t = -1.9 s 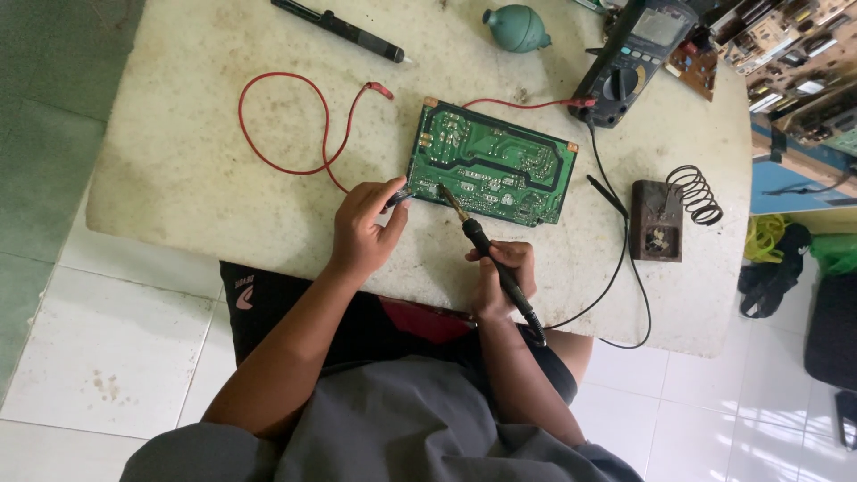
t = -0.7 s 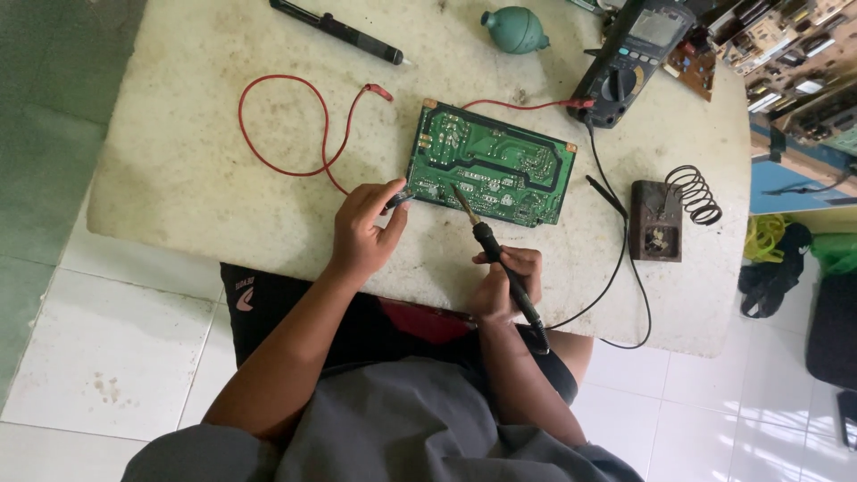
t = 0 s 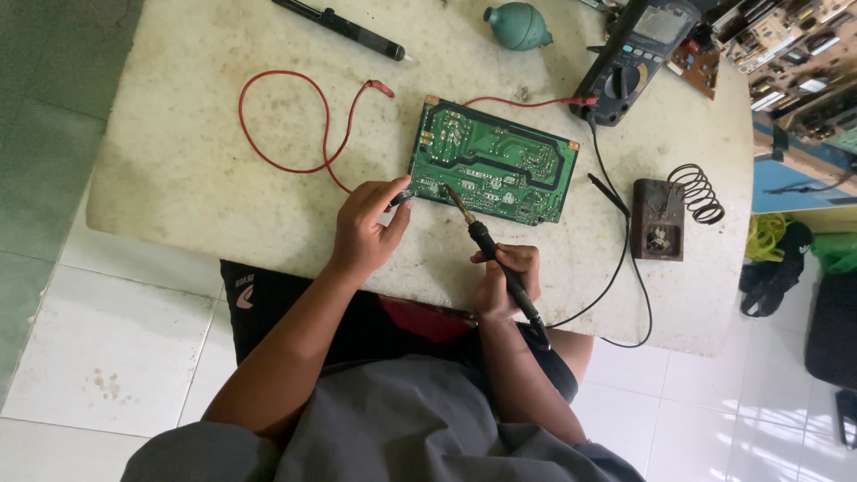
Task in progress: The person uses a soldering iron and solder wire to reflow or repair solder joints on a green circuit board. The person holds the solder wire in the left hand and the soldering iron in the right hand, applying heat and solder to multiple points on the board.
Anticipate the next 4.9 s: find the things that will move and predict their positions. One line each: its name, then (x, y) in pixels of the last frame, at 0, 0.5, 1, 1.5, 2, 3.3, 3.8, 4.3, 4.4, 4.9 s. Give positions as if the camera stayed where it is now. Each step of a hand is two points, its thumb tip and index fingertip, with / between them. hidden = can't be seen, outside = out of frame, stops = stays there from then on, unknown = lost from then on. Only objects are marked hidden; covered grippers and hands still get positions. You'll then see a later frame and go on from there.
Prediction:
black soldering iron: (498, 264) (495, 263) (494, 263) (495, 264) (495, 264) (509, 266) (575, 278) (575, 281) (574, 280) (568, 287)
blue and yellow solder wire spool: (400, 197) (400, 196) (400, 197) (400, 197) (400, 197) (404, 200) (407, 197) (405, 204) (406, 205) (455, 223)
left hand: (411, 199)/(412, 179) (412, 199)/(413, 178) (411, 198)/(411, 179) (411, 198)/(411, 178) (412, 199)/(412, 178) (414, 203)/(413, 182) (410, 205)/(410, 184) (403, 204)/(401, 185) (404, 204)/(403, 187) (460, 232)/(462, 207)
right hand: (492, 261)/(495, 263) (490, 258)/(493, 258) (489, 258)/(491, 258) (488, 257)/(491, 258) (489, 256)/(491, 257) (503, 262)/(506, 260) (566, 272)/(574, 270) (592, 300)/(572, 269) (590, 301)/(572, 267) (563, 293)/(564, 283)

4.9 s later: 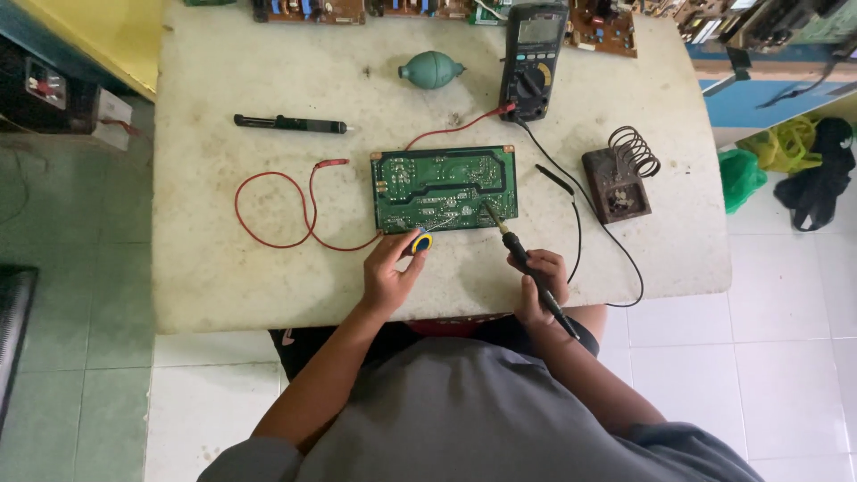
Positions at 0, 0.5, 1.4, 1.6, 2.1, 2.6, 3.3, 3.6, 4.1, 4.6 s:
black soldering iron: (529, 268) (506, 266) (507, 265) (508, 267) (544, 265) (525, 265) (514, 255) stops
blue and yellow solder wire spool: (416, 244) (416, 228) (423, 229) (422, 230) (420, 231) (427, 228) (427, 220) stops
left hand: (424, 250)/(416, 230) (418, 236)/(415, 217) (428, 237)/(424, 220) (427, 237)/(422, 220) (421, 236)/(419, 223) (429, 236)/(428, 223) (430, 227)/(428, 215) stops
right hand: (525, 274)/(526, 265) (498, 263)/(504, 260) (503, 260)/(504, 261) (503, 259)/(505, 260) (552, 271)/(547, 258) (528, 265)/(524, 255) (512, 252)/(509, 246) stops

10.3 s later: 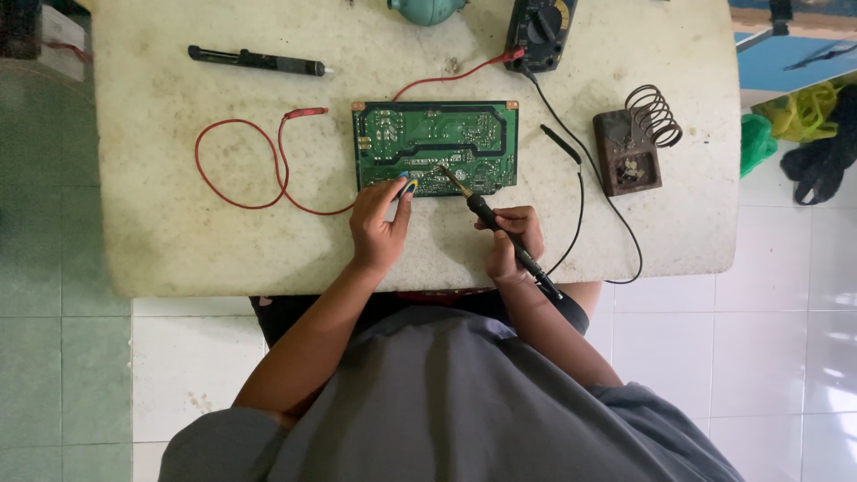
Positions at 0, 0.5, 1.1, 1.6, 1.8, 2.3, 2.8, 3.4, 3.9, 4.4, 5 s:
left hand: (409, 194)/(406, 180) (409, 194)/(406, 180) (408, 194)/(406, 180) (408, 194)/(406, 180) (408, 194)/(406, 181) (407, 193)/(404, 180) (407, 193)/(403, 181) (392, 190)/(384, 178) stops
right hand: (499, 228)/(494, 224) (499, 227)/(494, 225) (499, 229)/(495, 226) (499, 229)/(496, 226) (499, 229)/(494, 226) (500, 229)/(496, 225) (501, 228)/(497, 224) (510, 223)/(504, 209) (493, 228)/(492, 216) (489, 228)/(486, 218) (485, 227)/(481, 218)

